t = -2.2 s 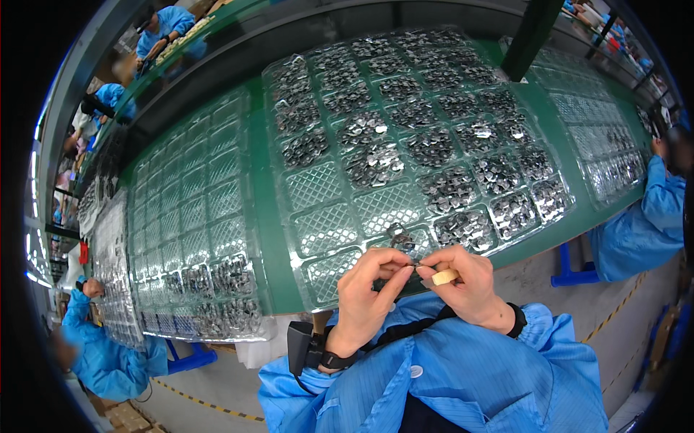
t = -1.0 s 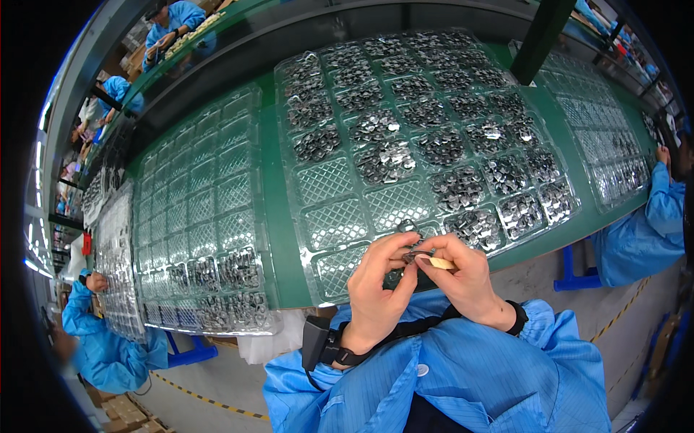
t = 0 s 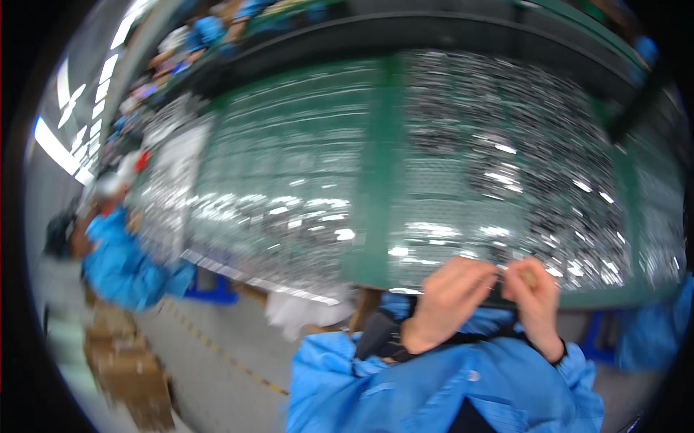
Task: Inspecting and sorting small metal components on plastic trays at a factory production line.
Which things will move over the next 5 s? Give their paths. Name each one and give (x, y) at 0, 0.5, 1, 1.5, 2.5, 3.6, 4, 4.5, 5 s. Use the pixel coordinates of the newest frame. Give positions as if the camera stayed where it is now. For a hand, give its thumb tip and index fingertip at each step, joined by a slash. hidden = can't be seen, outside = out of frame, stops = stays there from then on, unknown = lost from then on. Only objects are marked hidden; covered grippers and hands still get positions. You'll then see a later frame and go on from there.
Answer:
small knife with yellow handle: (529, 279) (538, 272) (542, 281) (545, 291) (545, 290) (534, 271) (549, 272) (545, 267) (546, 266)
left hand: (489, 278)/(491, 267) (239, 229)/(234, 228) (242, 222)/(238, 220) (488, 262)/(503, 240) (503, 262)/(507, 256) (492, 284)/(503, 277) (318, 230)/(314, 223) (240, 222)/(236, 218) (238, 227)/(235, 225)
right hand: (509, 272)/(506, 271) (523, 262)/(520, 266) (525, 273)/(522, 273) (528, 280)/(527, 275) (528, 278)/(527, 274) (516, 271)/(510, 269) (532, 268)/(528, 260) (530, 259)/(524, 253) (530, 258)/(526, 253)

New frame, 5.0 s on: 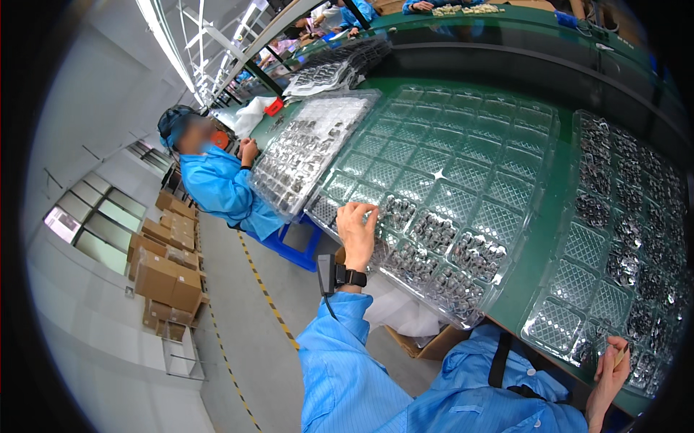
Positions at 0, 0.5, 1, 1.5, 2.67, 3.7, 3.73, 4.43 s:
small knife with yellow handle: (619, 357) (619, 365) (606, 381) (602, 380) (603, 373) (599, 372) (599, 372) (609, 351)
small metal component: hidden hidden hidden (599, 333) (592, 354) stops
left hand: (376, 212)/(374, 209) (364, 213)/(359, 207) (587, 343)/(606, 321) (591, 335)/(603, 327) (582, 366)/(590, 353) (582, 355)/(594, 344) stops
right hand: (612, 345)/(610, 340) (611, 350)/(610, 343) (602, 363)/(606, 354) (598, 365)/(605, 356) (594, 360)/(593, 351) (587, 358)/(591, 354) (587, 358)/(591, 354) (599, 344)/(595, 349)

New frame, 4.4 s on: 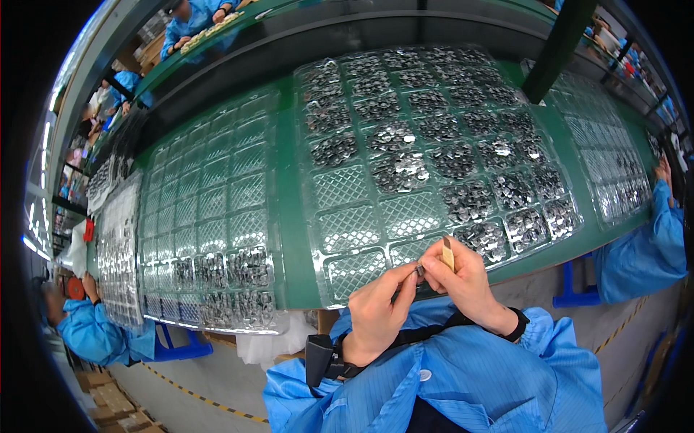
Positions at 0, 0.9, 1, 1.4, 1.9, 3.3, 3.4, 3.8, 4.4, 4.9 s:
small knife with yellow handle: (448, 255) (477, 243) (476, 245) (477, 249) (474, 247) hidden hidden (467, 278) (453, 281) (447, 281)
left hand: (415, 276)/(414, 264) (181, 288)/(178, 291) (182, 285)/(180, 287) (186, 282)/(183, 283) (186, 282)/(183, 283) (411, 281)/(424, 267) (411, 280)/(420, 267) (416, 283)/(412, 278) (408, 286)/(412, 282) (414, 289)/(425, 274)
right hand: (426, 260)/(427, 265) (454, 239)/(453, 246) (454, 240)/(453, 247) (456, 242)/(455, 249) (452, 242)/(451, 249) (464, 271)/(457, 276) (462, 271)/(456, 277) (441, 279)/(440, 269) (424, 285)/(418, 274) (419, 281)/(429, 272)

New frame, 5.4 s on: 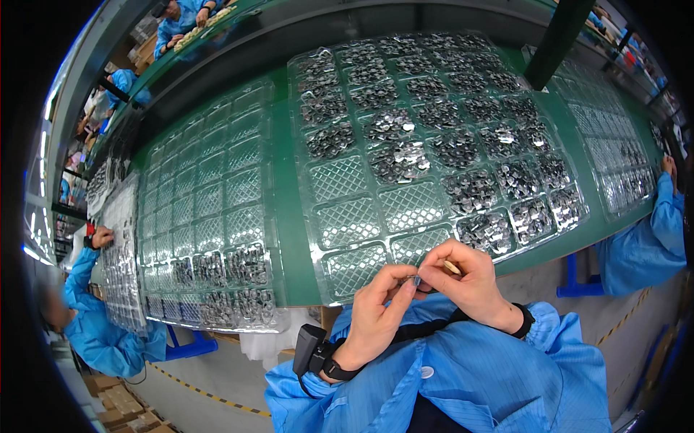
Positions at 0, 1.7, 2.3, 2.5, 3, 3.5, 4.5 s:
small knife with yellow handle: (452, 267) (428, 277) (426, 273) (426, 274) hidden hidden (455, 247)
left hand: (411, 280)/(418, 271) (405, 280)/(411, 266) (407, 276)/(412, 263) (407, 277)/(412, 264) (413, 275)/(413, 262) (337, 287)/(327, 268) (182, 278)/(177, 282)
right hand: (423, 270)/(425, 264) (426, 285)/(438, 277) (422, 280)/(438, 275) (423, 280)/(438, 275) (417, 262)/(427, 257) (428, 242)/(434, 251) (439, 242)/(444, 252)

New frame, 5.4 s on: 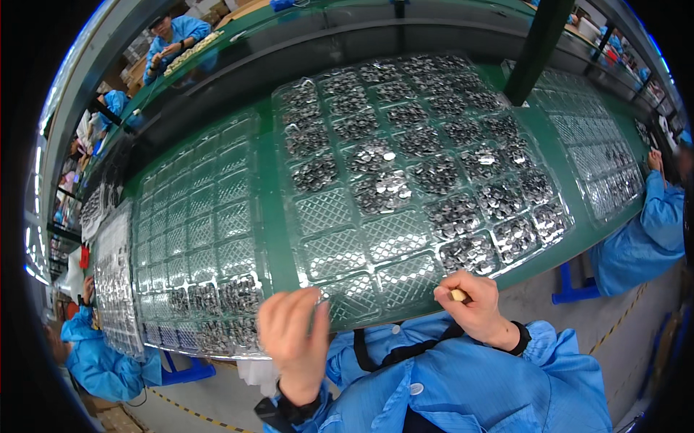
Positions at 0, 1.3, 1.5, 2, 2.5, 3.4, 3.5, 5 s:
small knife with yellow handle: (460, 294) (503, 280) (487, 285) (477, 293) (473, 278) (462, 285) (455, 280) (461, 279)
small metal component: hidden (457, 262) (463, 275) (450, 285) (446, 281) hidden hidden hidden
left hand: (316, 306)/(314, 296) (454, 259)/(450, 258) (452, 271)/(450, 268) (450, 296)/(449, 278) (446, 287)/(449, 276) (429, 286)/(432, 277) (430, 285)/(428, 270) (433, 284)/(429, 268)
right hand: (435, 294)/(441, 292) (484, 274)/(490, 272) (463, 286)/(472, 277) (456, 285)/(455, 276) (450, 278)/(451, 276) (447, 281)/(442, 274) (442, 278)/(437, 272) (454, 274)/(438, 269)

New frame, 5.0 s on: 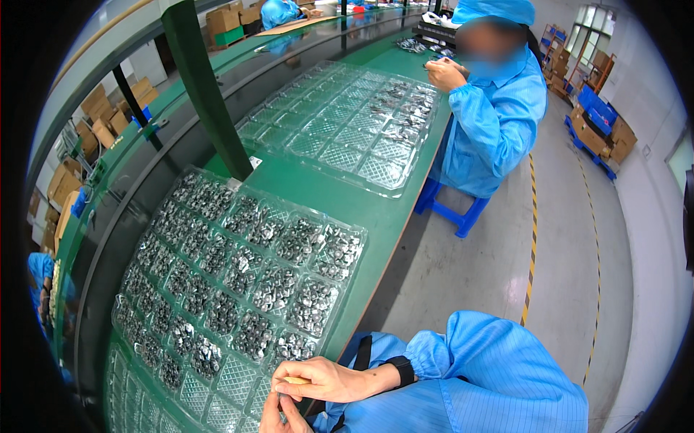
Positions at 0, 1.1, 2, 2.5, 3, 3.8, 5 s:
small knife with yellow handle: (295, 380) (298, 378) (306, 378) (309, 378) (309, 376) (341, 380) outside
left hand: (284, 396)/(273, 386) (288, 395)/(279, 386) (292, 393)/(286, 388) (292, 394)/(287, 389) (295, 391)/(289, 388) outside outside
right hand: (279, 387)/(274, 385) (282, 384)/(277, 381) (288, 385)/(285, 382) (289, 388)/(287, 385) (290, 382)/(286, 381) (324, 386)/(329, 391) outside

